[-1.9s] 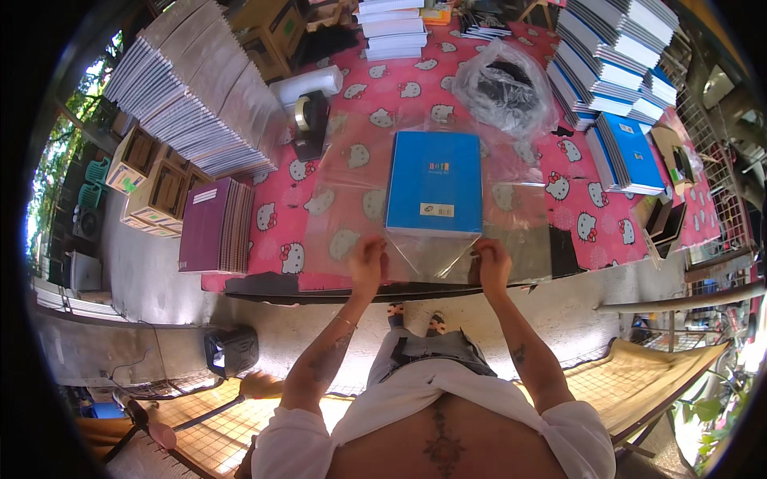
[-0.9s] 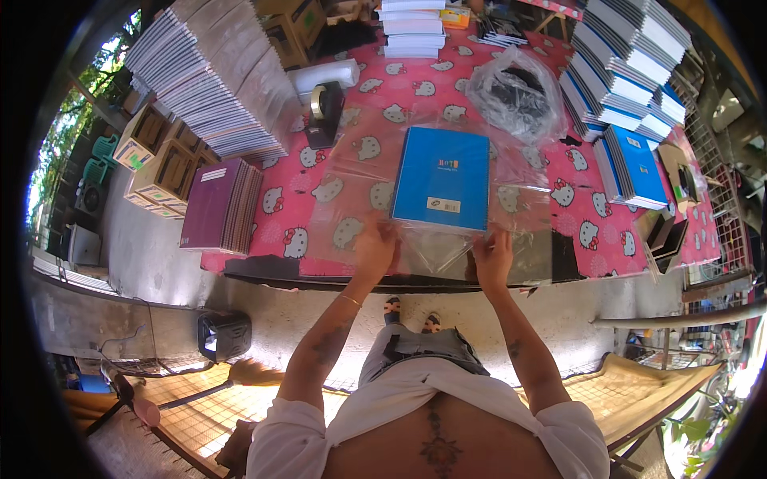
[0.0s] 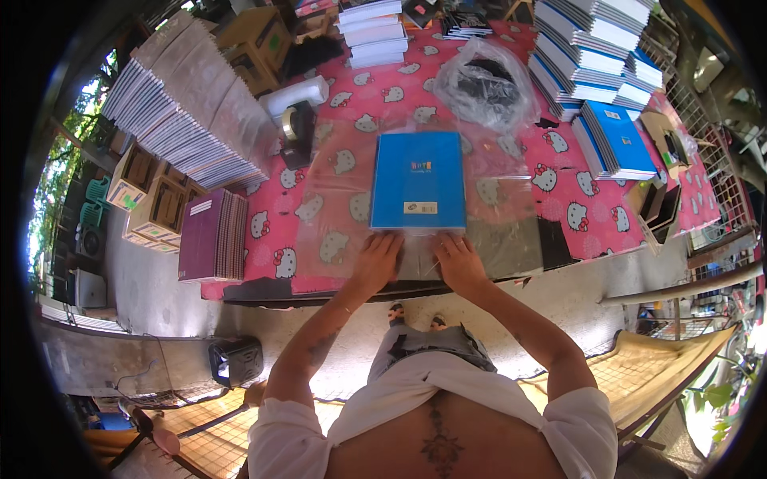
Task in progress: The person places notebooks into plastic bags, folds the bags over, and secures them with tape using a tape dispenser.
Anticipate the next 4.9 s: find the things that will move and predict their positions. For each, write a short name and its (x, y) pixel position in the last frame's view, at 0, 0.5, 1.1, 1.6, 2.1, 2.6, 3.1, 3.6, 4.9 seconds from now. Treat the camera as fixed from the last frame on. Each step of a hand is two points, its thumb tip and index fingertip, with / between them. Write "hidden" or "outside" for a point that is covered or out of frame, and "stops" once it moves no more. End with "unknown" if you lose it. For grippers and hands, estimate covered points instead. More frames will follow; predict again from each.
plastic-wrapped bundle of blue and purple notebooks: (418, 182) (420, 181) (419, 173) (429, 183) (434, 186) (427, 183) (424, 168) (332, 190) (346, 159)
left hand: (393, 256)/(401, 236) (415, 241)/(418, 231) (421, 220)/(419, 208) (293, 141)/(290, 143) (305, 161)/(304, 161) (423, 203)/(419, 184) (381, 138)/(372, 119) (376, 218)/(322, 205) (299, 155)/(298, 151)
right hand: (438, 260)/(431, 242) (433, 257)/(437, 238) (431, 223)/(438, 200) (441, 225)/(477, 184) (447, 226)/(485, 186) (436, 231)/(476, 187) (465, 163)/(480, 142) (366, 177)/(377, 138) (340, 135)/(347, 105)

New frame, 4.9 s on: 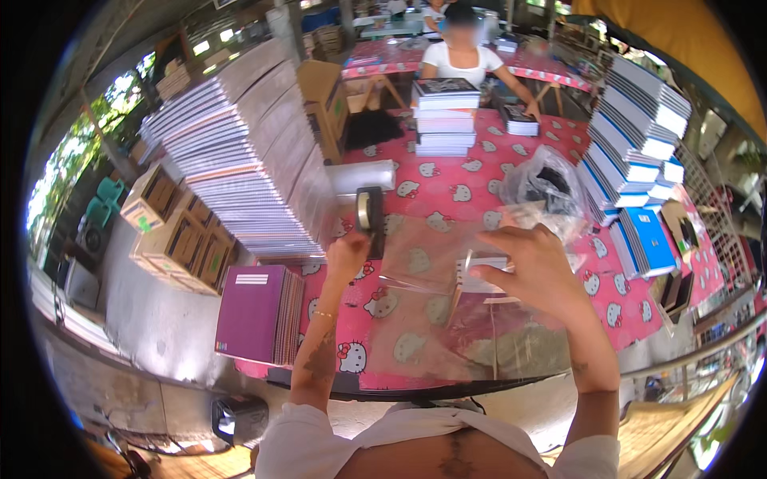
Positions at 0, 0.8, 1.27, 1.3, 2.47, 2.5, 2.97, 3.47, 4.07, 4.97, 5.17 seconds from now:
plastic-wrapped bundle of blue and purple notebooks: (489, 293) (511, 293) (508, 294) (510, 291) (503, 293) (502, 293) (488, 293) (493, 291) (496, 296) (268, 334) (238, 312)
left hand: (371, 247)/(371, 244) (512, 249)/(514, 245) (515, 242)/(507, 202) (511, 231)/(494, 195) (485, 264)/(481, 236) (484, 265)/(478, 244) (380, 218)/(374, 214) (338, 249)/(336, 248) (485, 269)/(489, 259) (231, 317)/(229, 315) (204, 296)/(206, 297)
right hand: (485, 269)/(490, 237) (550, 309)/(555, 267) (534, 299)/(527, 263) (536, 282)/(531, 247) (528, 266)/(524, 240) (528, 268)/(521, 242) (530, 264)/(524, 248) (525, 259)/(519, 246) (524, 264)/(521, 240) (306, 328)/(312, 324) (258, 309)/(269, 309)

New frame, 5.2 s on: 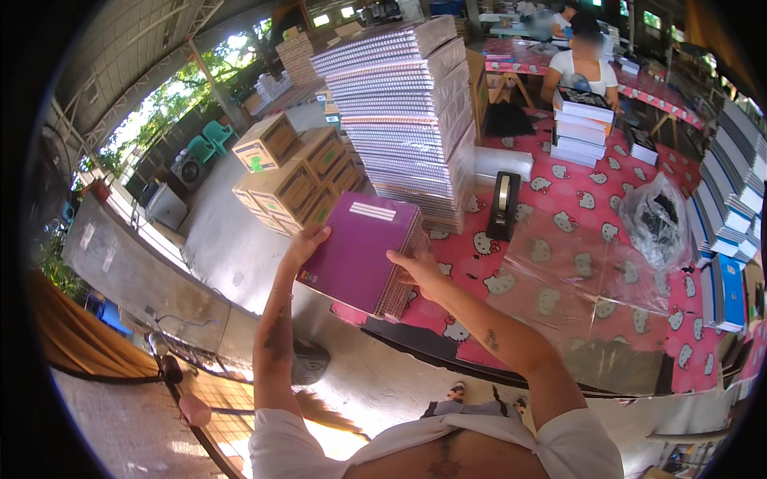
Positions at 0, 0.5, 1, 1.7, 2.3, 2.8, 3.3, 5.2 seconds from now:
stack of blue and purple notebooks: (726, 291) (726, 291) (726, 291) (726, 291) (726, 291) (739, 284) (651, 336) (596, 281)
clear plastic wrapping sheet: (581, 293) (581, 293) (619, 340) (608, 265) (565, 310) (593, 297) stops
left hand: (330, 230)/(328, 233) (489, 255)/(485, 230) (598, 263)/(596, 241) (511, 257)/(507, 245) (505, 272)/(491, 259) (596, 271)/(593, 246) (622, 333)/(633, 289) (578, 275)/(556, 277)
right hand: (389, 254)/(395, 258) (574, 321)/(597, 315) (641, 401)/(655, 407) (658, 256)/(685, 235) (729, 328)/(717, 334) (744, 293)/(746, 309) (676, 334)/(677, 291) (626, 287)/(618, 291)

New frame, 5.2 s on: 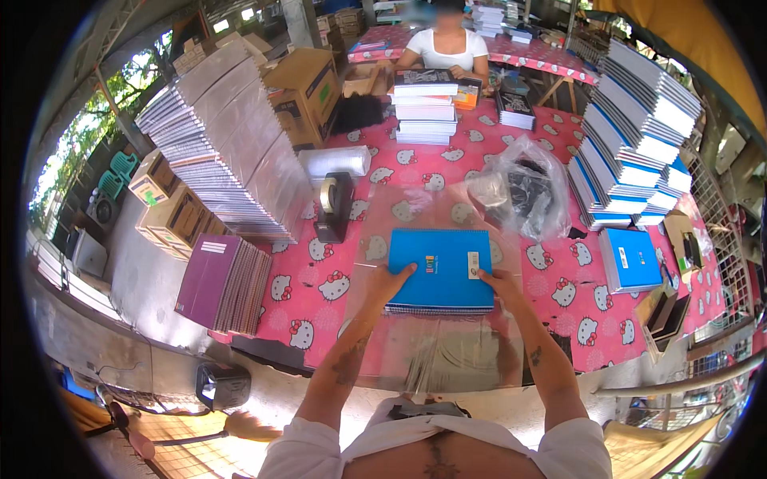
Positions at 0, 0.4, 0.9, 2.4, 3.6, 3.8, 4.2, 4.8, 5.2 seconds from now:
clear plastic wrapping sheet: (437, 293) (437, 293) (432, 297) (433, 300) (444, 263) (442, 260) (440, 266) (434, 264) (430, 268)
left hand: (416, 267)/(399, 271) (408, 265)/(383, 277) (371, 367)/(373, 363) (327, 306)/(328, 296) (432, 195)/(430, 186) (432, 192)/(431, 186) (439, 261)/(443, 253) (437, 281)/(440, 271) (433, 281)/(437, 269)
right hand: (480, 271)/(476, 274) (475, 269)/(476, 274) (483, 373)/(479, 368) (522, 301)/(523, 294) (412, 322)/(418, 295) (412, 322)/(417, 293) (408, 317)/(417, 287) (500, 239)/(512, 223) (478, 269)/(490, 240)

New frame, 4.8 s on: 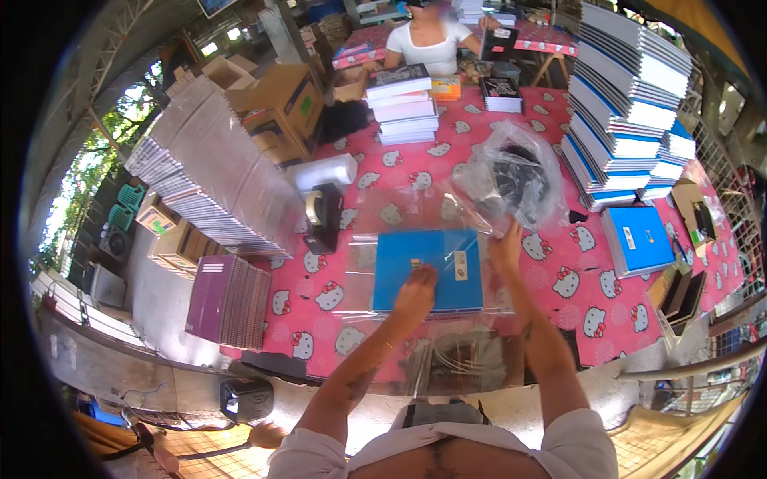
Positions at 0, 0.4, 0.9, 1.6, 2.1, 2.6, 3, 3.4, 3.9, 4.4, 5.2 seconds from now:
clear plastic wrapping sheet: (428, 266) (424, 270) (430, 267) (425, 271) (431, 273) (425, 273) (434, 274) (431, 281) stops
left hand: (433, 283)/(436, 271) (430, 283)/(433, 270) (395, 293)/(387, 277) (309, 258)/(310, 258) (439, 275)/(430, 279) (429, 305)/(415, 306) (424, 306)/(421, 304) (396, 316)/(387, 291) (408, 362)/(408, 335) (387, 317)/(387, 311) (407, 346)/(415, 330)
right hand: (497, 233)/(508, 215) (474, 267)/(484, 236) (447, 317)/(451, 281) (448, 321)/(451, 286) (445, 320)/(449, 288) (435, 260)/(436, 246) (458, 245)/(463, 241) (466, 332)/(478, 300) (441, 362)/(448, 340) (476, 322)/(481, 317) (453, 347)/(441, 331)

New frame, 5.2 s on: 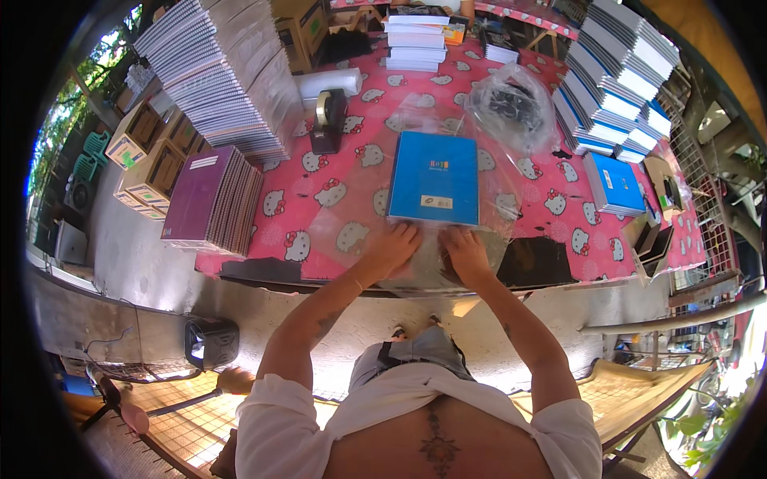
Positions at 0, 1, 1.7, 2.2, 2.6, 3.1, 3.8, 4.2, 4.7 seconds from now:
stack of blue and purple notebooks: (435, 178) (435, 178) (435, 181) (437, 184) (431, 177) (432, 185) (386, 190) (376, 174) (396, 150)
clear plastic wrapping sheet: (435, 184) (436, 173) (435, 179) (438, 182) (432, 174) (435, 179) (386, 173) (377, 166) (396, 142)
left hand: (408, 248)/(419, 229) (426, 209)/(426, 205) (320, 125)/(319, 129) (314, 155)/(313, 153) (431, 214)/(430, 200) (405, 155)/(394, 154) (404, 221)/(362, 189) (344, 186)/(330, 148) (312, 134)/(311, 136)
right hand: (453, 249)/(444, 232) (433, 222)/(432, 212) (446, 222)/(481, 189) (446, 224)/(481, 190) (439, 222)/(476, 186) (455, 177)/(475, 169) (404, 186)/(420, 157) (417, 158)/(431, 129) (418, 150)/(436, 87)

